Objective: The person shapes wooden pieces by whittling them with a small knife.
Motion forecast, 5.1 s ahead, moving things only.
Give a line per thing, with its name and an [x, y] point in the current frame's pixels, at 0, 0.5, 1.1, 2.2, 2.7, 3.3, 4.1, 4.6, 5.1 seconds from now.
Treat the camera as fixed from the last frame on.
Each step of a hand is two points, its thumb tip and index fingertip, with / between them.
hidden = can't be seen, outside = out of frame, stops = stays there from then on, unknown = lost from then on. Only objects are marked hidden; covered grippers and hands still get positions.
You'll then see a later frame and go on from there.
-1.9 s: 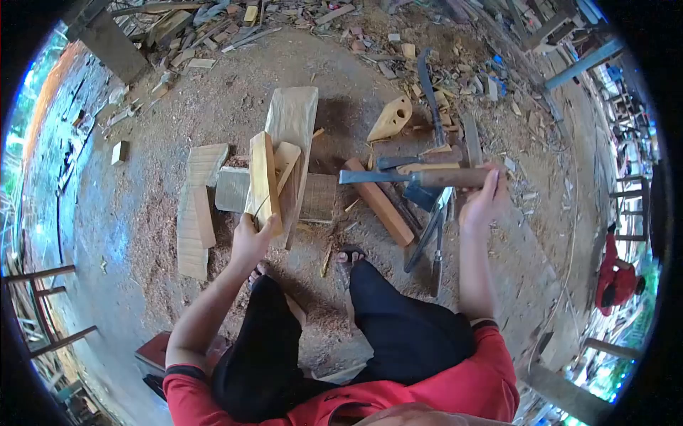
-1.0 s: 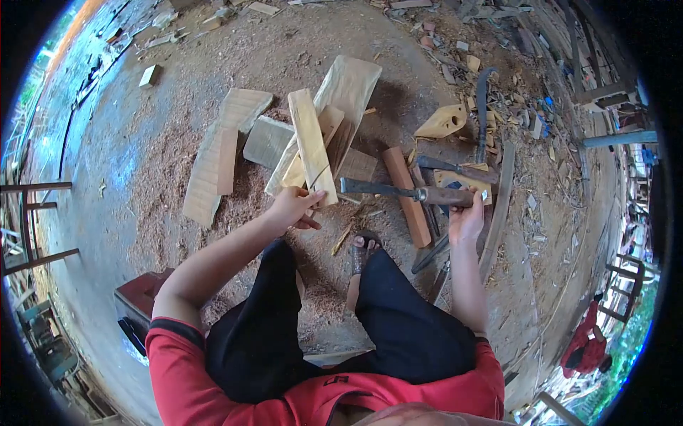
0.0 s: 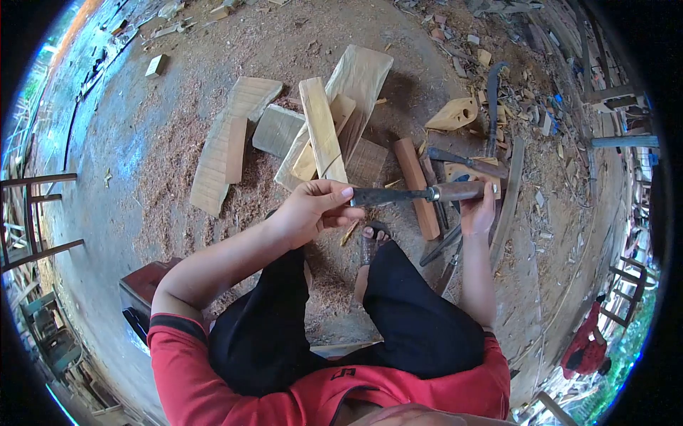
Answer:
wide chisel with wooden handle: [422, 194] [380, 214] [374, 188] [343, 139] [368, 187] [354, 162] [348, 142] [358, 172] [357, 155]
left hand: [346, 191]/[355, 195] [321, 165]/[343, 175] [343, 170]/[308, 117] unknown
right hand: [491, 183]/[480, 175] [404, 255]/[402, 239] [374, 198]/[383, 207] [342, 149]/[356, 157] [367, 199]/[381, 208] [352, 170]/[367, 184] [347, 151]/[361, 164] [359, 184]/[372, 198] [358, 166]/[371, 176]

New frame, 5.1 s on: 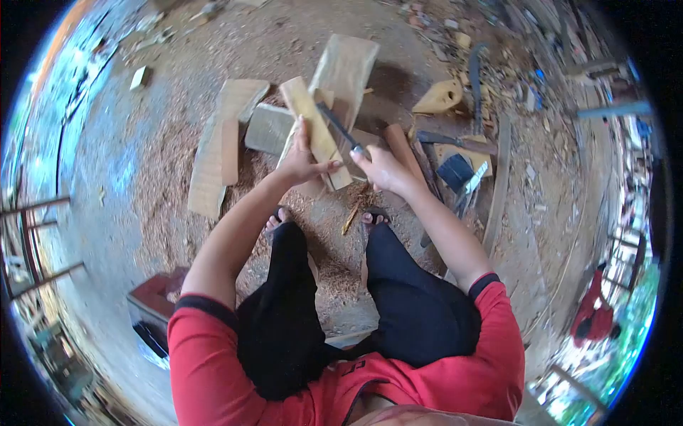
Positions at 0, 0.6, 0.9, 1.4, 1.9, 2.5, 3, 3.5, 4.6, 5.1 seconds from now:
wide chisel with wooden handle: [351, 143] [485, 199] [488, 206] [482, 210] stops
narrow knife-like chisel with wooden handle: hidden [454, 236] [454, 236] [454, 236] [454, 235] [484, 222] [370, 158] [368, 172] [356, 155] [354, 153]
left hand: [335, 167]/[300, 119] [328, 151]/[300, 111] [321, 150]/[299, 111] [330, 151]/[302, 109] [325, 149]/[295, 109] [336, 152]/[314, 120] [332, 152]/[294, 125] [336, 161]/[300, 122] [341, 161]/[299, 114] unknown
right hand: [354, 153]/[366, 162] [476, 205]/[479, 209] [479, 225]/[490, 216] [479, 227]/[486, 213] [448, 245]/[457, 244] [480, 229]/[474, 235] [370, 176]/[380, 179] [373, 186]/[380, 189] [360, 167]/[375, 171] [357, 166]/[373, 172]

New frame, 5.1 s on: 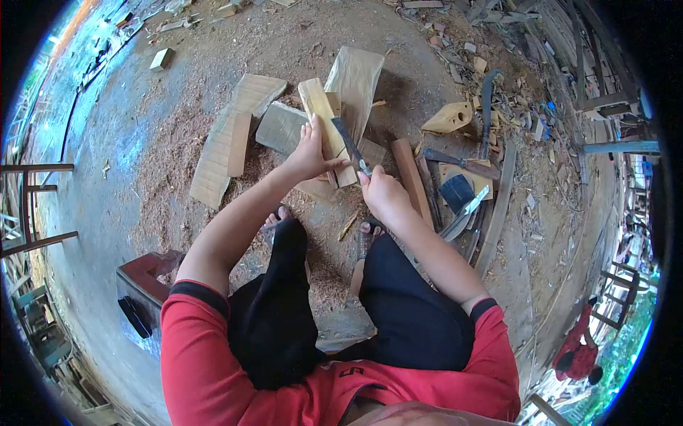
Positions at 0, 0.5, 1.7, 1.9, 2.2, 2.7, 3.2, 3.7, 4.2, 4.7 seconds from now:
narrow knife-like chisel with wooden handle: [361, 161] [355, 149] [351, 117] [355, 136] [359, 152] [359, 143] [356, 120] [350, 113] [377, 120] [378, 134]
right hand: [362, 174]/[376, 181] [359, 160]/[373, 166] [354, 126]/[366, 133] [355, 145]/[367, 153] [360, 164]/[374, 170] [357, 155]/[374, 161] [353, 129]/[369, 136] [349, 122]/[364, 129] [376, 127]/[388, 138] [380, 142]/[393, 151]

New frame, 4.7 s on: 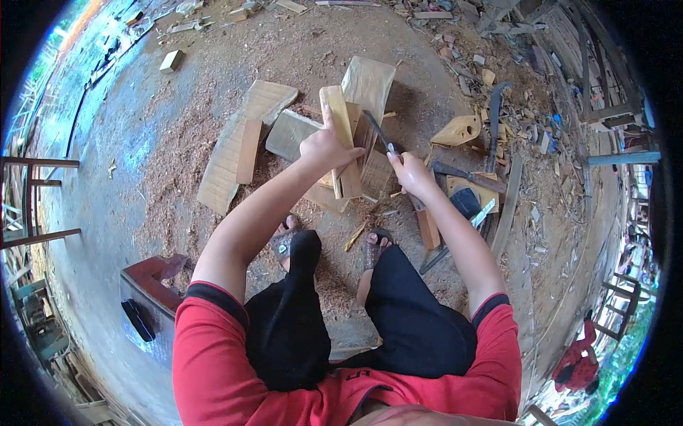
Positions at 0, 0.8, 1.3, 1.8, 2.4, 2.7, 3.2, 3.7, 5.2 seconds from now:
narrow knife-like chisel with wooden handle: [388, 146] [381, 148] [370, 155] [374, 161] [372, 158] [371, 157] [368, 157] [368, 157] [374, 161]
left hand: [363, 152]/[324, 108] [348, 147]/[334, 109] [350, 150]/[317, 118] [357, 149]/[319, 117] [362, 146]/[320, 117] [362, 145]/[320, 118] [356, 145]/[318, 118] [353, 146]/[317, 117] [363, 165]/[324, 117]
right hand: [391, 154]/[403, 164] [386, 159]/[389, 173] [375, 166]/[386, 178] [379, 173]/[392, 180] unknown

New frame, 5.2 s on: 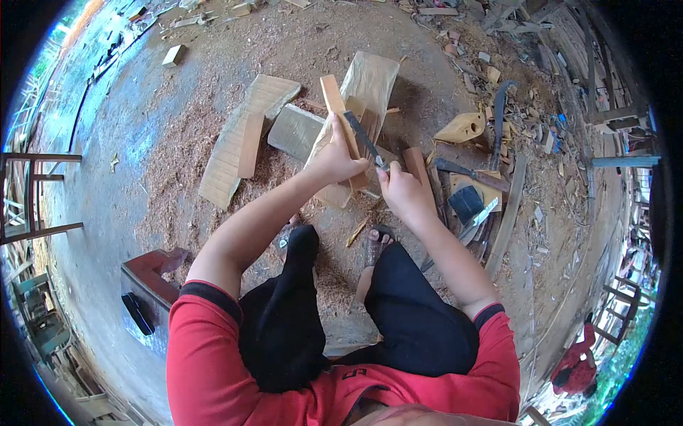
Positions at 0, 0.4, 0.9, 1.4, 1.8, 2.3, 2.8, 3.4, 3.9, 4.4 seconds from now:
long pale wooden block with a diagonal cut: [345, 131] [344, 131] [343, 132] [345, 131] [342, 129] [346, 128] [351, 128] [373, 141] [386, 156] [358, 150]
narrow knife-like chisel with wooden handle: [376, 157] [373, 145] [365, 116] [362, 110] [355, 110] [365, 98] [387, 132] [395, 143] [409, 149] [379, 133]
wooden plane body with a slot: [355, 108] [355, 108] [355, 108] [355, 108] [355, 108] [355, 108] [355, 108] [355, 108] [351, 130] [297, 125]
left hand: [365, 160]/[326, 111] [368, 162]/[328, 117] [364, 165]/[327, 117] [365, 156]/[326, 111] [369, 154]/[321, 111] [359, 164]/[330, 113] [366, 169]/[341, 117] [371, 188]/[357, 138] [333, 158]/[324, 135] [299, 148]/[281, 141]
right hand: [380, 169]/[393, 176] [377, 158]/[389, 165] [370, 125]/[381, 135] [366, 117]/[376, 125] [355, 110]/[366, 131] [362, 97]/[367, 119] [375, 144]/[391, 160] [372, 153]/[385, 157] [388, 167]/[401, 158] [360, 153]/[372, 153]

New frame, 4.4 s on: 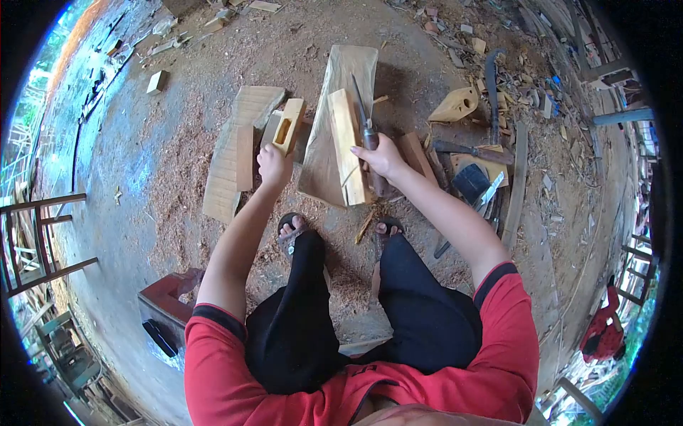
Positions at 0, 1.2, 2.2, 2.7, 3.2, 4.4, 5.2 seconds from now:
narrow knife-like chisel with wooden handle: [367, 126] [400, 178] [385, 160] [374, 146] [367, 126] [373, 134] [369, 123]
left hand: [292, 153]/[273, 150] [369, 165]/[328, 125] [364, 163]/[353, 145] [362, 170]/[358, 176] [345, 171]/[363, 161] [364, 175]/[337, 124] [364, 170]/[335, 125]
right hand: [351, 150]/[365, 147] [400, 192]/[411, 192] [387, 173]/[399, 172] [377, 159]/[389, 158] [369, 137]/[381, 136] [374, 146]/[386, 146] [371, 134]/[383, 135]

